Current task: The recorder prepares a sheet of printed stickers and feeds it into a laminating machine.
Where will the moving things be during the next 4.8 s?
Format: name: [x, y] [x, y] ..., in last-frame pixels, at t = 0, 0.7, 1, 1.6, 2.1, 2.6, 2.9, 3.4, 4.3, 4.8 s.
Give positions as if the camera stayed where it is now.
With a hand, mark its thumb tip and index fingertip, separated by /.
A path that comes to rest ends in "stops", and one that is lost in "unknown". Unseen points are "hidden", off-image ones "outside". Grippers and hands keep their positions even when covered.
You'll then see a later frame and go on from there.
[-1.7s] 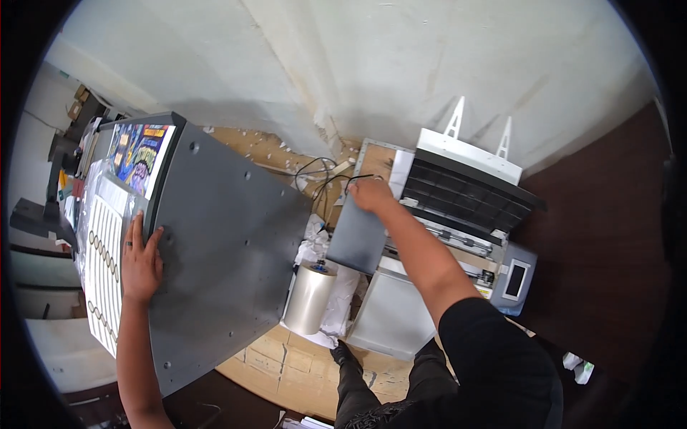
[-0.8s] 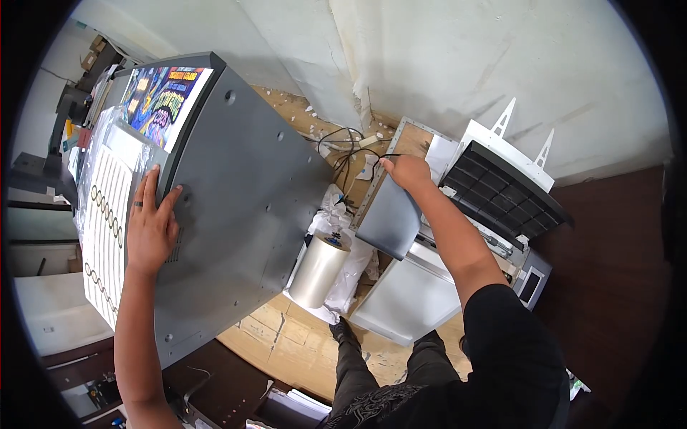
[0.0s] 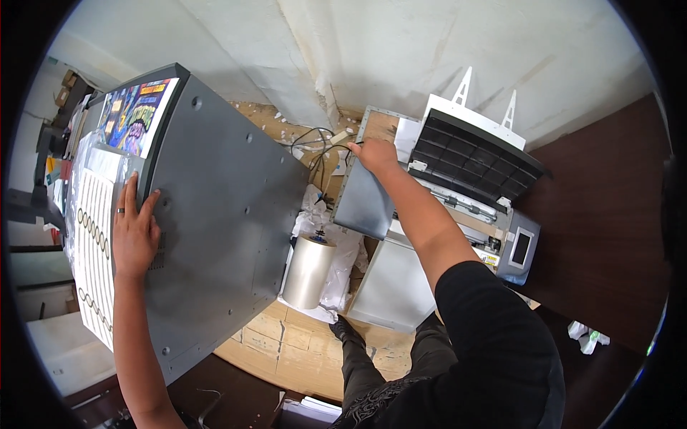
right hand: [349, 146]/[368, 153] [350, 145]/[365, 152] [350, 145]/[365, 152] [349, 145]/[365, 148] [334, 305]/[342, 306] [449, 382]/[450, 378] [432, 409]/[434, 404] [455, 383]/[460, 378] [385, 354]/[384, 343] [336, 376]/[334, 367]

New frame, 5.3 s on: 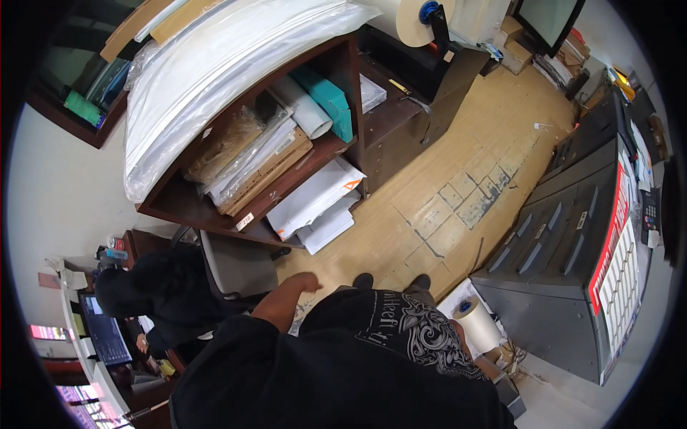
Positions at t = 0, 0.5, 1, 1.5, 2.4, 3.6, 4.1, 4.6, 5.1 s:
white paper roll with rubber band: [302, 108] [302, 108] [299, 109] [321, 117] [337, 216] [352, 211] [409, 208] [418, 205] [385, 212]
rolled printed sticker sheet: hidden hidden hidden hidden hidden hidden [409, 212] [418, 211] [366, 216]
left hand: [323, 287]/[311, 292] [365, 258]/[354, 261] [308, 135]/[287, 132] [312, 142]/[298, 127] [280, 300]/[293, 290] [279, 271]/[291, 249] [407, 264]/[380, 215] [412, 259]/[383, 214] [364, 261]/[339, 218]
right hand: [439, 325]/[442, 321] [472, 316]/[472, 315] [480, 302]/[480, 300] [482, 306]/[482, 304] [419, 156]/[403, 136] [428, 146]/[427, 150] [429, 170]/[417, 171] [429, 176]/[416, 177] [433, 183]/[420, 178]

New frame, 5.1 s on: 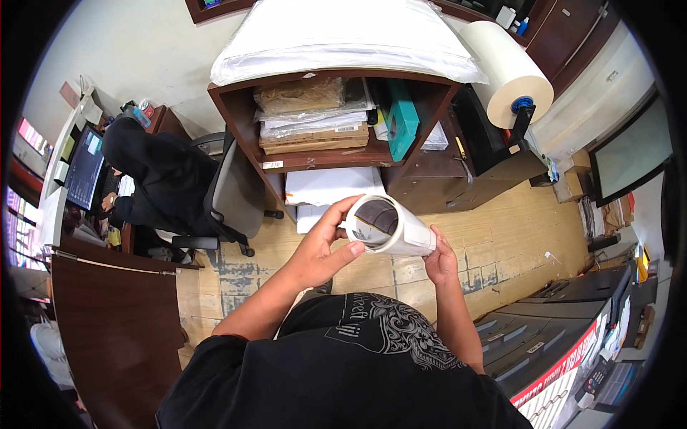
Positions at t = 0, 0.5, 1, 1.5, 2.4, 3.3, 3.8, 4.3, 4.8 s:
white paper roll with rubber band: [393, 228] [388, 232] [392, 247] [405, 247] [371, 221] [324, 210] [378, 136] [380, 117] [385, 111]
rolled printed sticker sheet: [376, 222] [353, 205] hidden hidden [383, 207] [522, 230] [465, 273] [453, 277] [444, 253]
left hand: [364, 245]/[364, 203] [344, 224]/[344, 222] [295, 171]/[297, 172] [370, 244]/[365, 191] [374, 253]/[371, 206] [322, 229]/[316, 197] [381, 87]/[381, 98] [394, 87]/[379, 80] [396, 201]/[397, 205]
right hand: [439, 236]/[431, 226] [440, 256]/[435, 248] [458, 277]/[455, 267] [455, 274]/[450, 265] [432, 249]/[434, 226] [567, 276]/[567, 266] [512, 309]/[509, 302] [494, 317]/[491, 311] [463, 303]/[471, 296]

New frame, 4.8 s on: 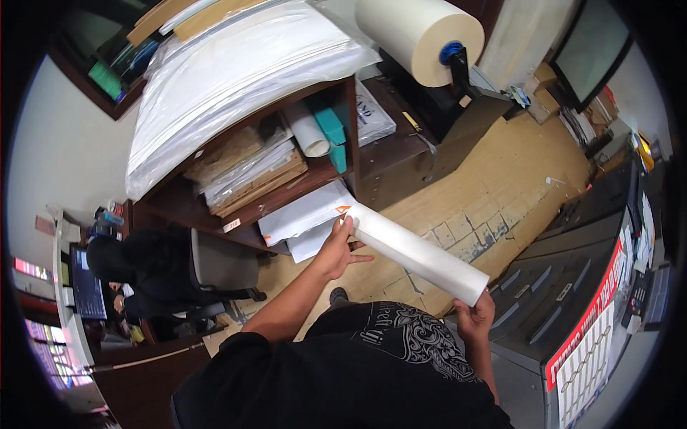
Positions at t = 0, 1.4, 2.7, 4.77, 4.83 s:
rolled printed sticker sheet: [419, 254] [427, 268] [505, 290] [603, 310] [604, 308]
left hand: [351, 218]/[357, 219] [377, 262]/[388, 224] [319, 230]/[324, 198] [466, 250]/[466, 243] [466, 247]/[466, 239]
right hand: [455, 300]/[461, 289] [419, 253]/[461, 227] [435, 282]/[461, 229] [587, 339]/[609, 336] [587, 338]/[609, 331]

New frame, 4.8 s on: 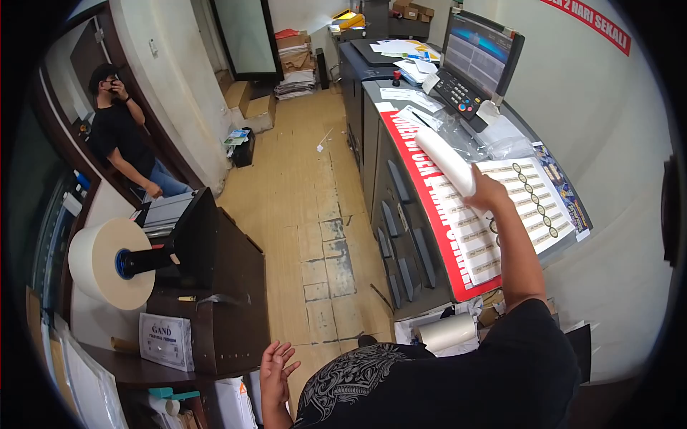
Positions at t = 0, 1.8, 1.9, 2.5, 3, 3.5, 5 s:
white paper roll with rubber band: [164, 405] [162, 403] [160, 403] outside outside [225, 426] [161, 399]
rolled printed sticker sheet: [447, 161] hidden hidden hidden hidden [531, 189] [531, 189]
left hand: [277, 356]/[277, 343] [181, 403]/[163, 409] [177, 406]/[157, 407] outside outside [251, 421]/[186, 424] [158, 395]/[154, 396]

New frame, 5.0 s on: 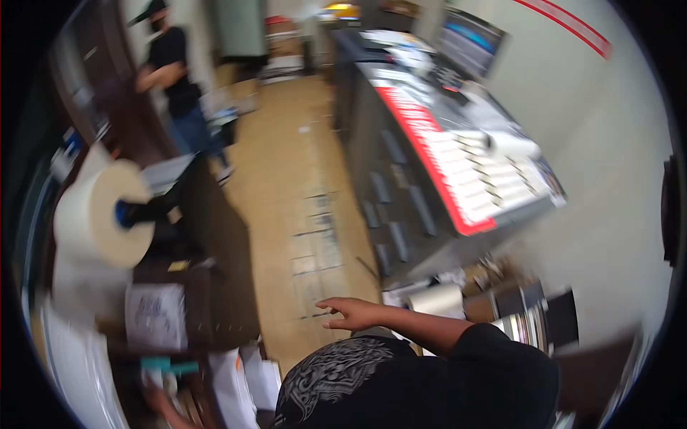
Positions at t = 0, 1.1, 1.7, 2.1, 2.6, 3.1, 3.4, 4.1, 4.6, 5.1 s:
rolled plain white sheet: hidden hidden [200, 369] [205, 389] outside outside outside outside [237, 382] [221, 365]
left hand: [150, 374]/[145, 377] [265, 316]/[262, 310] [207, 381]/[208, 363] [199, 403]/[193, 392] outside outside outside outside [228, 414]/[221, 407] [157, 377]/[167, 369]
right hand: [329, 323]/[321, 301] [442, 141]/[438, 118] [259, 351]/[229, 340] [250, 322]/[249, 328] [264, 391]/[265, 394] [241, 394]/[257, 403] [235, 378]/[248, 394] [232, 393]/[194, 388] [265, 374]/[242, 369] [241, 374]/[229, 361]

